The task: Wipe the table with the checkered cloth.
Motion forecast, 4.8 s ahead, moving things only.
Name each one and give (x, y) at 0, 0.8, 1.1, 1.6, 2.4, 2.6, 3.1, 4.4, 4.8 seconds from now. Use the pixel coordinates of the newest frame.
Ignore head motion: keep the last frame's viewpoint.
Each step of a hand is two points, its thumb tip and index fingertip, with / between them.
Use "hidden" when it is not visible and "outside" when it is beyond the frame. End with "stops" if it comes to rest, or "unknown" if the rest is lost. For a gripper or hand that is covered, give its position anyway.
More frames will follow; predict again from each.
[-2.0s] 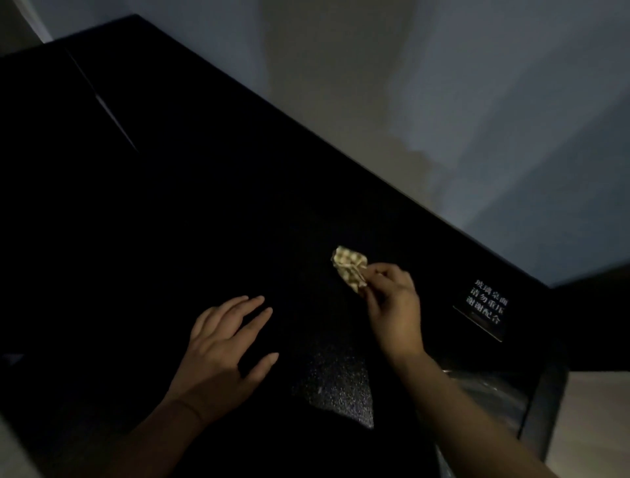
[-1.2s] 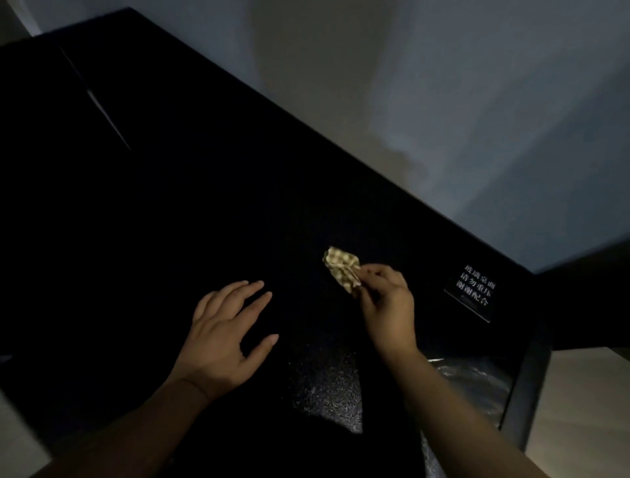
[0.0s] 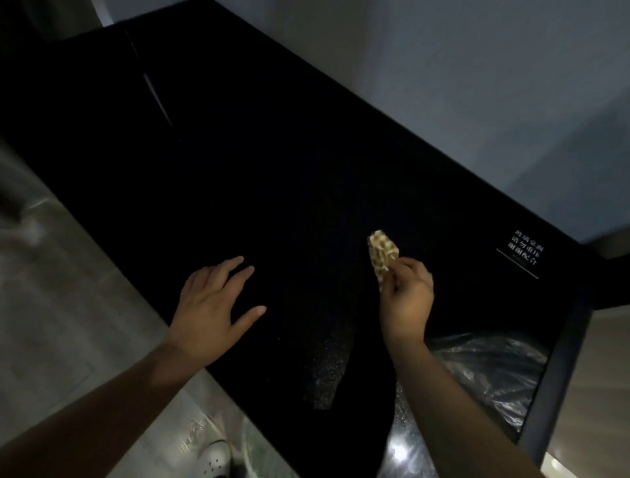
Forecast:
yellow checkered cloth: (382, 253) (235, 363) (245, 385) (371, 342) (447, 185) (447, 172) (442, 156) (378, 183) (392, 182)
left hand: (263, 306)/(249, 274) (161, 360)/(172, 328) (140, 365)/(156, 329) (241, 325)/(247, 295) (317, 191)/(323, 172) (322, 187)/(324, 166) (320, 186)/(321, 173) stops
right hand: (389, 277)/(384, 265) (253, 400)/(244, 371) (256, 416)/(252, 391) (378, 359)/(375, 345) (449, 193)/(453, 188) (450, 176)/(455, 171) (444, 174)/(444, 169) (386, 200)/(385, 188) (394, 204)/(396, 191)

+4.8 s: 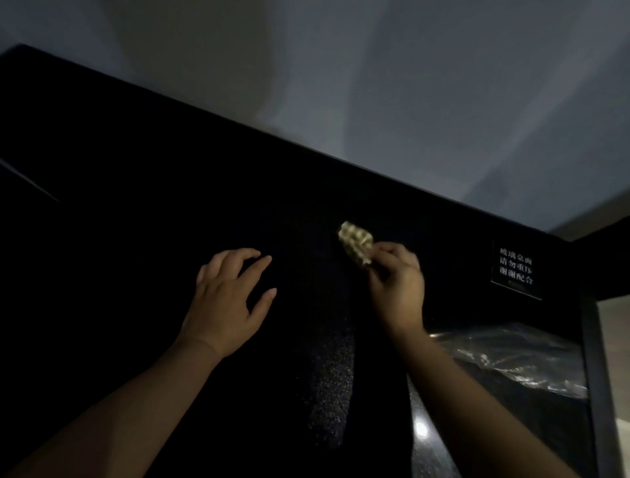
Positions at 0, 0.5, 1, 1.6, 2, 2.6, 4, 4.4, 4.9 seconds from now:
yellow checkered cloth: (355, 242) (351, 270) (305, 348) (248, 438) (260, 424) outside (365, 179) (357, 168) (332, 187)
left hand: (273, 288)/(267, 259) (272, 289)/(267, 258) (249, 328)/(252, 298) (177, 452)/(169, 394) (178, 453)/(169, 394) outside (236, 287)/(237, 261) stops
right hand: (367, 268)/(364, 252) (358, 295)/(356, 277) (323, 372)/(308, 355) (274, 468)/(255, 446) (283, 456)/(270, 433) outside (371, 181)/(371, 182) (366, 184)/(365, 178) (346, 206)/(340, 196)

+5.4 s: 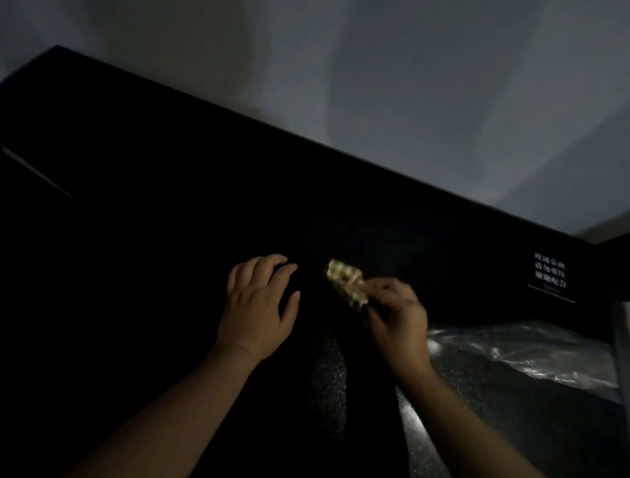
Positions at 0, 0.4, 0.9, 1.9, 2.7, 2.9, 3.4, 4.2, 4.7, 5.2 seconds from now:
yellow checkered cloth: (345, 282) (338, 299) (333, 299) (286, 451) outside outside (290, 451) (369, 190) (353, 166) (357, 167)
left hand: (295, 291)/(291, 268) (295, 290)/(291, 266) (264, 326)/(269, 300) (222, 434)/(229, 403) outside/(213, 442) outside outside/(129, 451) (236, 302)/(226, 274) (239, 304)/(229, 278) (239, 304)/(228, 280)
right hand: (361, 304)/(352, 285) (358, 328)/(347, 303) (344, 324)/(339, 305) (312, 469)/(297, 454) outside outside (301, 459)/(298, 453) (374, 192)/(375, 197) (372, 188)/(363, 173) (370, 178)/(367, 175)

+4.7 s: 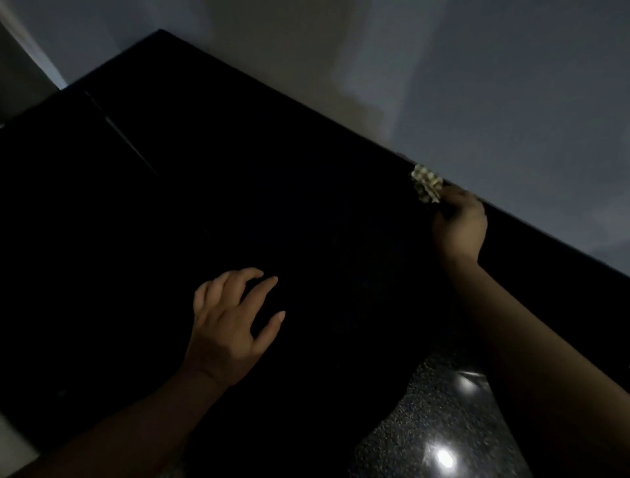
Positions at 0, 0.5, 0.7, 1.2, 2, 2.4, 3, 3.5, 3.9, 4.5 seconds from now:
yellow checkered cloth: (426, 183) (430, 184) (413, 187) (365, 237) (307, 317) (311, 324) (247, 415) outside outside (375, 265)
left hand: (279, 311)/(274, 281) (279, 311)/(272, 282) (279, 310)/(272, 281) (277, 311)/(272, 282) (199, 385)/(213, 361) (176, 421)/(189, 380) (158, 431)/(175, 394) outside/(96, 439) (75, 468)/(98, 430) (222, 312)/(222, 272)
right hand: (444, 211)/(436, 192) (444, 200)/(441, 195) (424, 207)/(422, 201) (380, 261)/(374, 248) (324, 346)/(309, 324) (324, 357)/(316, 333) (259, 456)/(252, 427) outside outside (381, 275)/(380, 269)

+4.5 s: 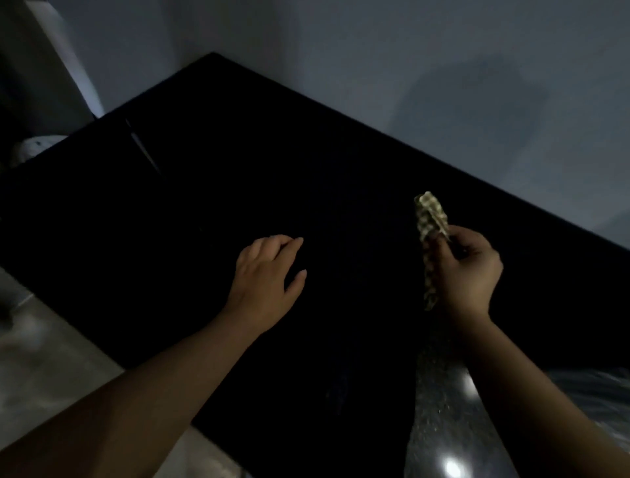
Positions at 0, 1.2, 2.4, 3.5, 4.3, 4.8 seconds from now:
yellow checkered cloth: (430, 226) (383, 189) (352, 245) (304, 313) (248, 411) (273, 401)
left hand: (304, 269)/(298, 238) (312, 263)/(302, 243) (308, 259)/(300, 241) (225, 340)/(230, 315) (179, 379)/(192, 344) (120, 416)/(138, 379)
right hand: (436, 233)/(435, 228) (396, 201)/(393, 192) (362, 261)/(357, 247) (317, 342)/(308, 320) (261, 452)/(251, 420) (273, 404)/(273, 394)

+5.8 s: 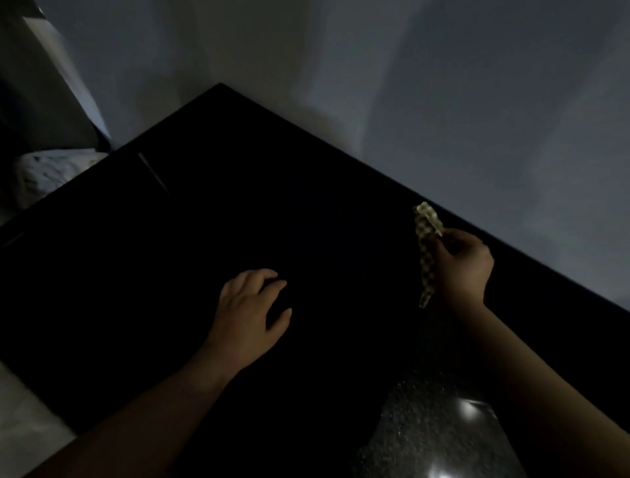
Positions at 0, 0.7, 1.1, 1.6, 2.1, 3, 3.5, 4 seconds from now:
yellow checkered cloth: (427, 233) (408, 192) (407, 181) (366, 208) (327, 249) (324, 272) (266, 338) (214, 422)
left hand: (291, 307)/(285, 282) (291, 304)/(287, 280) (292, 304)/(286, 280) (291, 303)/(285, 281) (289, 304)/(283, 282) (212, 365)/(220, 347) (162, 395)/(174, 364) (120, 448)/(141, 403)
right hand: (432, 233)/(434, 231) (417, 212)/(416, 204) (412, 197)/(411, 195) (375, 224)/(375, 215) (338, 268)/(334, 254) (331, 295)/(331, 280) (277, 364)/(272, 342) (223, 458)/(218, 430)

